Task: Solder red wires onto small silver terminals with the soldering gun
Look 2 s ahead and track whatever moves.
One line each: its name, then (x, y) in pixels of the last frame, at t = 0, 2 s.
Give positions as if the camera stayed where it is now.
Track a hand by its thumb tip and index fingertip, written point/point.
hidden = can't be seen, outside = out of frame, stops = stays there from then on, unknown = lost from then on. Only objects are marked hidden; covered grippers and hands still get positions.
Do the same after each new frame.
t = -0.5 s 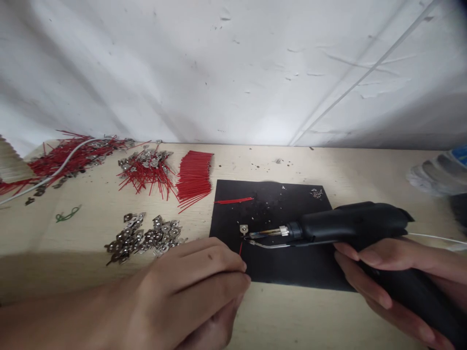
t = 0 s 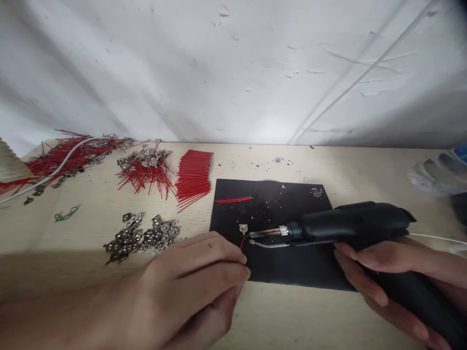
left hand: (224, 275)/(252, 287) (216, 267)/(245, 274)
right hand: (343, 243)/(371, 293) (333, 238)/(317, 247)

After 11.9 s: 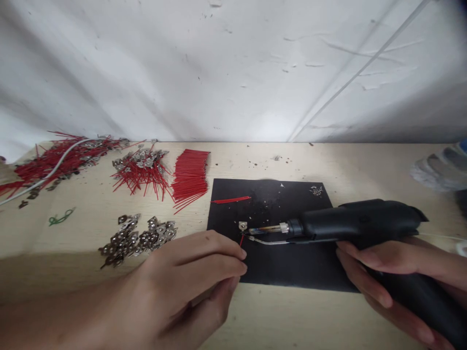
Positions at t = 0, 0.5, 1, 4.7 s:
left hand: (241, 278)/(258, 276) (230, 276)/(253, 278) (222, 275)/(249, 281) (157, 163)/(170, 166)

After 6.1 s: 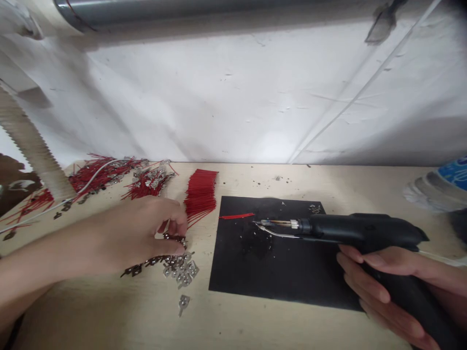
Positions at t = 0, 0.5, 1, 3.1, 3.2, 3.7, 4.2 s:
small silver terminal: (183, 242) (183, 232) (195, 241) (245, 250) stops
left hand: (182, 243)/(173, 246) (178, 239)/(172, 246) (192, 237)/(190, 248) (173, 243)/(202, 156) (178, 241)/(204, 159) (190, 232)/(204, 170) (193, 232)/(201, 173)
right hand: (359, 248)/(365, 275) (354, 251)/(368, 281) (357, 247)/(363, 274) (358, 250)/(363, 279) (353, 249)/(366, 283) (355, 249)/(366, 279) (351, 249)/(371, 289)

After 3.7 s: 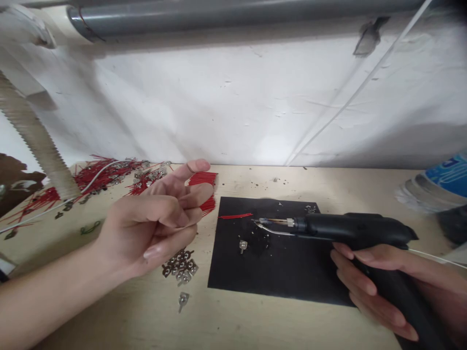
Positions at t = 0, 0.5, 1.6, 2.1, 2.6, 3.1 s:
left hand: (191, 228)/(204, 170) (194, 227)/(202, 173) (193, 230)/(205, 170) (189, 219)/(196, 175) (215, 200)/(214, 191) unknown
right hand: (346, 245)/(357, 275) (343, 245)/(362, 283) (347, 246)/(354, 276) (348, 247)/(354, 269) (350, 248)/(353, 272) (347, 246)/(350, 272)

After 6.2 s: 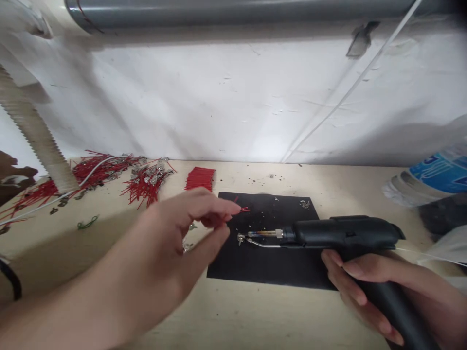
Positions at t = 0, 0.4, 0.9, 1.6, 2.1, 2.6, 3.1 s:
short red wire: (231, 216) (238, 257) (238, 250) (238, 252) (239, 252) (238, 257) (242, 249)
left hand: (257, 222)/(247, 211) (242, 281)/(251, 277) (248, 273)/(251, 270) (242, 270)/(252, 273) (244, 273)/(254, 276) (241, 286)/(253, 290) (242, 293)/(259, 281)

